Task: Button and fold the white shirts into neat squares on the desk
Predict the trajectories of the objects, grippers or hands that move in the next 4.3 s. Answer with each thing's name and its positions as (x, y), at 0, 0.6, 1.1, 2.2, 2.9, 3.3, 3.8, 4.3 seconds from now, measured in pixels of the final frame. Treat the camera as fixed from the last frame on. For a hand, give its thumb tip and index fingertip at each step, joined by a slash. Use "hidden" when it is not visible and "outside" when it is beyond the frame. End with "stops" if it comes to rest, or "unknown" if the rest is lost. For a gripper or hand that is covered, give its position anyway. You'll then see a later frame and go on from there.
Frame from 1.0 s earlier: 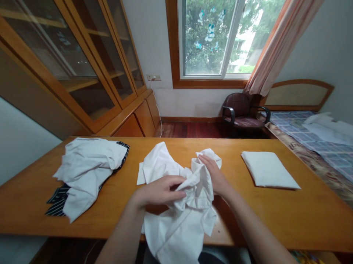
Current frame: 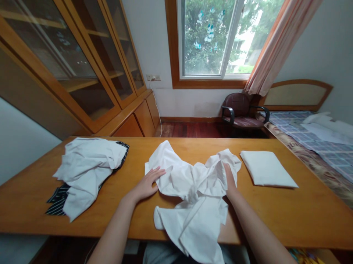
white button-up shirt: (196, 195) (194, 194) (189, 192) (186, 193) (189, 190) (192, 187) (195, 182) (196, 183)
left hand: (158, 184)/(166, 173) (134, 169)/(137, 170) (139, 178)/(151, 169) (149, 155)/(145, 162) (160, 158)/(162, 158) (165, 169)/(168, 165) (167, 166)/(170, 164) (161, 169)/(164, 166)
right hand: (215, 169)/(215, 170) (223, 162)/(224, 170) (229, 161)/(228, 158) (213, 170)/(215, 174) (199, 203)/(194, 186) (211, 188)/(201, 179) (215, 175)/(206, 172) (219, 175)/(213, 174)

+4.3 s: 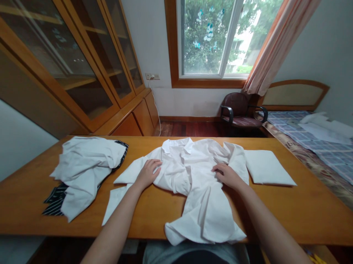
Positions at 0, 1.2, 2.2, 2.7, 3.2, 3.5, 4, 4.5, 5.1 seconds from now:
white button-up shirt: (196, 182) (191, 194) (190, 194) (190, 194) (187, 197) (187, 196) (185, 195) stops
left hand: (160, 168)/(163, 166) (166, 159)/(169, 161) (178, 152)/(181, 152) (174, 155)/(177, 154) (179, 163)/(182, 163) (182, 165)/(183, 164) stops
right hand: (218, 173)/(212, 173) (188, 165)/(183, 160) (188, 157)/(186, 157) (183, 159)/(182, 159) (187, 168)/(187, 168) (188, 166)/(185, 166) stops

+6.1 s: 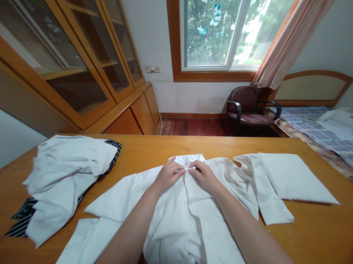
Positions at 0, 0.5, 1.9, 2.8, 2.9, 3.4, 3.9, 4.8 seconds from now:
right hand: (190, 170)/(189, 171) (191, 171)/(190, 169) (189, 171)/(189, 170) (189, 169)/(193, 164) (189, 169)/(193, 164) (188, 169)/(191, 165) (188, 169)/(191, 165) (193, 167)/(193, 167)

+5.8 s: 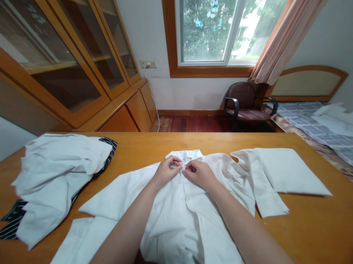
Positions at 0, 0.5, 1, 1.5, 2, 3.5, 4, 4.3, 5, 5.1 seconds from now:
left hand: (181, 167)/(180, 162) (181, 166)/(180, 162) (182, 165)/(179, 161) (182, 164)/(179, 161) (182, 164)/(179, 160) (175, 162)/(180, 162) (176, 168)/(184, 161) (176, 166)/(182, 164) (179, 165)/(182, 166) (179, 164)/(181, 165)
right hand: (184, 171)/(186, 171) (184, 170)/(185, 170) (184, 169)/(184, 169) (184, 168)/(184, 169) (183, 167)/(184, 170) (187, 167)/(184, 158) (188, 167)/(186, 162) stops

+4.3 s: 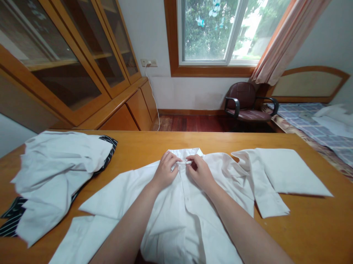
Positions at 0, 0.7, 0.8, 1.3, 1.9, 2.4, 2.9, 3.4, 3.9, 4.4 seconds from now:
right hand: (189, 166)/(186, 161) (188, 165)/(185, 161) (188, 164)/(186, 161) (188, 165)/(186, 160) (187, 166)/(186, 162) (190, 162)/(188, 155) (193, 159)/(190, 156) (195, 158)/(193, 155) (186, 165)/(184, 160) (186, 166)/(184, 158)

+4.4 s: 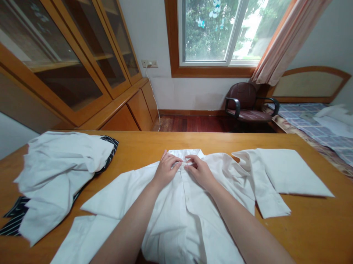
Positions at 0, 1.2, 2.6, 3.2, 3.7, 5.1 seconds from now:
white button-up shirt: (187, 206) (187, 206) (187, 206) (187, 206) (187, 206) (193, 210)
left hand: (181, 163)/(183, 163) (181, 164)/(181, 166) (183, 165)/(182, 166) (165, 155)/(170, 150) (163, 156)/(166, 147) (190, 155)/(193, 153)
right hand: (186, 166)/(185, 158) (188, 165)/(187, 156) (188, 164)/(186, 157) (196, 160)/(192, 153) (197, 160)/(195, 151) (198, 159)/(201, 154)

